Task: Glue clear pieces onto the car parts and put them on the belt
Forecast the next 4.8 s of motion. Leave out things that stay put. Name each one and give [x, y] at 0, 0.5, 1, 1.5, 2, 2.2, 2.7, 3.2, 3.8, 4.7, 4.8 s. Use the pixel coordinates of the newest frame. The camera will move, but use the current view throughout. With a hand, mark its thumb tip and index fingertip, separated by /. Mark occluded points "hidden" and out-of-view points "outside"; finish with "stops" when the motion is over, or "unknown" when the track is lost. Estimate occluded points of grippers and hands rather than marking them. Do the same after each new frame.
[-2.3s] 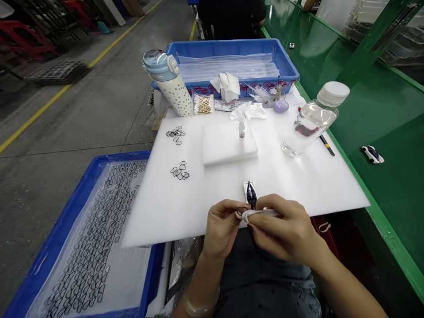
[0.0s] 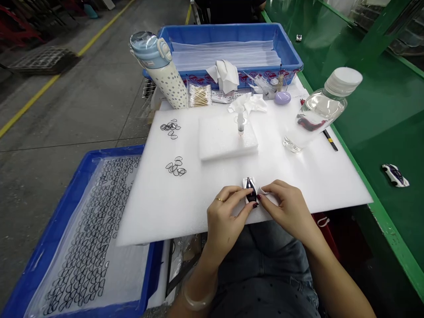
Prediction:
white wiping cloth: [266, 193] [265, 193] [270, 193] [271, 194] [277, 197] [263, 197] [287, 165] [298, 173] stops
black and white toy car body: [250, 191] [250, 191] [250, 197] [250, 196] [251, 196] [249, 196] [252, 195] [249, 196] [382, 181] outside outside
black and white toy car body: [395, 175] [395, 175] [395, 175] [395, 175] [395, 175] [395, 175] [395, 175] [395, 175] [395, 175] [271, 198] [263, 194]
left hand: [251, 199]/[254, 191] [246, 197]/[251, 189] [255, 202]/[252, 182] [249, 198]/[251, 183] [251, 200]/[252, 186] [249, 200]/[250, 188] [248, 197]/[250, 187] [246, 198]/[250, 187] [246, 198]/[249, 186] [243, 196]/[243, 180] [249, 200]/[249, 185]
right hand: [260, 194]/[257, 194] [257, 193]/[257, 195] [262, 195]/[260, 195] [261, 195]/[259, 195] [271, 195]/[266, 194] [268, 201]/[260, 197] [280, 184]/[278, 174] [260, 200]/[260, 195] [385, 186]/[403, 173] [274, 194]/[263, 186] [346, 193]/[338, 181]

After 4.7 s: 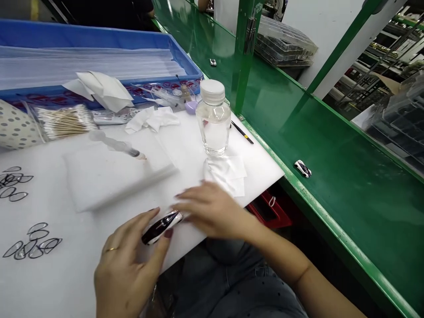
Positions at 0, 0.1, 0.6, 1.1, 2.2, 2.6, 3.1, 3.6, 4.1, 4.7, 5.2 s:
black and white toy car body: [303, 168] [303, 168] [304, 168] [171, 224] [174, 227] [148, 212] [165, 196] [165, 209] [152, 213] [162, 208] [164, 203]
black and white toy car body: [162, 227] [168, 221] [147, 228] [137, 234] [137, 234] [137, 234] [137, 234] [137, 234] [135, 228] hidden hidden
left hand: [164, 228]/[161, 209] [176, 227]/[172, 210] [156, 224]/[155, 209] [177, 225]/[170, 210] [188, 226]/[183, 205] [156, 209]/[159, 196] [174, 202]/[175, 191] [160, 222]/[155, 203] [131, 235]/[132, 221] [178, 208]/[176, 196] [177, 208]/[175, 196]
right hand: [197, 208]/[185, 205] [260, 178]/[253, 170] [307, 174]/[316, 163] [200, 224]/[194, 211] [213, 215]/[199, 206] [227, 200]/[221, 193] [228, 201]/[221, 196] [206, 199]/[196, 199] [191, 209]/[172, 190] [202, 202]/[188, 198] [197, 198]/[188, 195]

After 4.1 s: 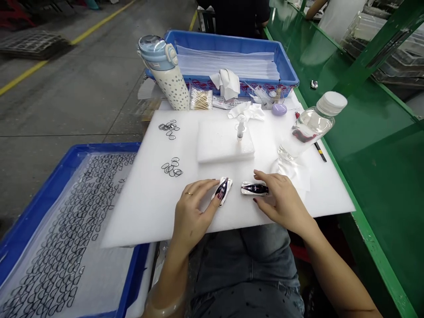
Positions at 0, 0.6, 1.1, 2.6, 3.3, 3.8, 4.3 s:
black and white toy car body: [254, 188] [254, 188] [253, 185] [254, 187] [253, 187] [262, 185] [391, 219]
black and white toy car body: [223, 190] hidden hidden hidden hidden [226, 193] [232, 196]
left hand: [217, 193]/[219, 183] [248, 190]/[249, 180] [247, 190]/[248, 179] [247, 191]/[248, 179] [245, 186]/[248, 179] [238, 198]/[238, 168] [235, 205]/[237, 183]
right hand: [259, 196]/[254, 175] [268, 195]/[260, 186] [264, 190]/[258, 184] [269, 194]/[264, 189] [262, 194]/[260, 186] [270, 189]/[272, 164] [372, 202]/[405, 192]

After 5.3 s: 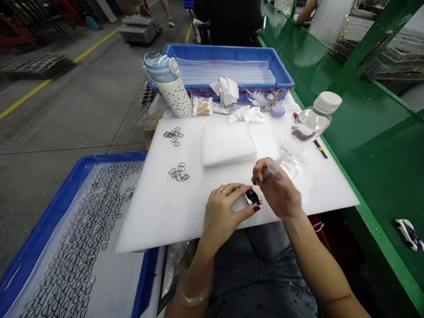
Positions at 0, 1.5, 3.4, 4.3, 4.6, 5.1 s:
white wiping cloth: [297, 172] [297, 172] [359, 180] [325, 150] [357, 115] [313, 138]
small black-rimmed clear piece: hidden hidden hidden [213, 199] [223, 199] [246, 199]
glue syringe: [268, 172] [289, 190] [239, 139] stops
clear plastic bottle with white cap: [309, 126] [309, 126] [309, 126] [353, 120] [316, 131] [292, 125]
left hand: [257, 203]/[253, 189] [257, 204]/[252, 188] [180, 179]/[190, 177] [214, 200]/[213, 196] [215, 198]/[214, 203] [241, 197]/[246, 196]
right hand: [273, 170]/[259, 178] [313, 180]/[280, 202] [395, 159]/[373, 169] [360, 117]/[350, 119] [361, 108]/[354, 109] [350, 107]/[343, 120]

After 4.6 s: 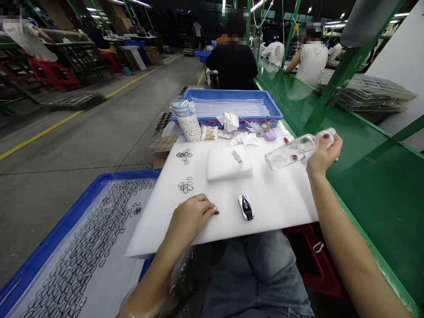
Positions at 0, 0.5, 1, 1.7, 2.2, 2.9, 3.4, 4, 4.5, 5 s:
white wiping cloth: [326, 138] [295, 155] [237, 196] [243, 202] [311, 204] [260, 205] stops
small black-rimmed clear piece: [221, 207] [240, 203] [228, 202] [231, 205] [244, 210] hidden hidden hidden hidden hidden
clear plastic bottle with white cap: [297, 150] [274, 146] stops
left hand: [215, 207]/[214, 212] [235, 201]/[240, 202] [226, 202]/[230, 202] [229, 202]/[230, 202] [241, 212]/[242, 207] [243, 211]/[244, 202] [242, 210]/[244, 202] stops
right hand: [325, 133]/[322, 134] [315, 133]/[313, 142] [240, 204]/[235, 203] [247, 208]/[240, 207] [333, 197]/[334, 203] [256, 205]/[254, 206] [252, 206]/[253, 207] stops

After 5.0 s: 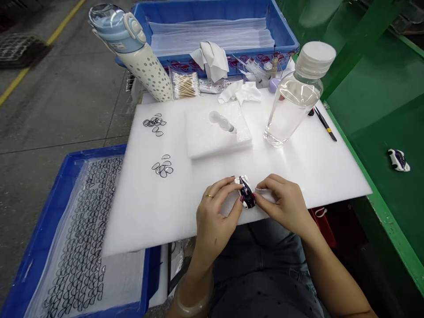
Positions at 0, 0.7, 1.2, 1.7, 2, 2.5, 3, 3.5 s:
white wiping cloth: [265, 193] [265, 192] [265, 192] [264, 193] [268, 190] [267, 195] [290, 157] [290, 157]
left hand: [238, 196]/[243, 186] [240, 197]/[243, 186] [240, 196]/[244, 186] [240, 196]/[243, 187] [249, 203]/[253, 183] [243, 197]/[244, 185] [240, 198]/[245, 185] [239, 197]/[244, 186]
right hand: [255, 193]/[257, 194] [256, 190]/[257, 192] [256, 189]/[257, 192] [254, 192]/[258, 193] [270, 191]/[264, 189] [258, 199]/[251, 194] [274, 182]/[269, 175] [260, 202]/[254, 198]

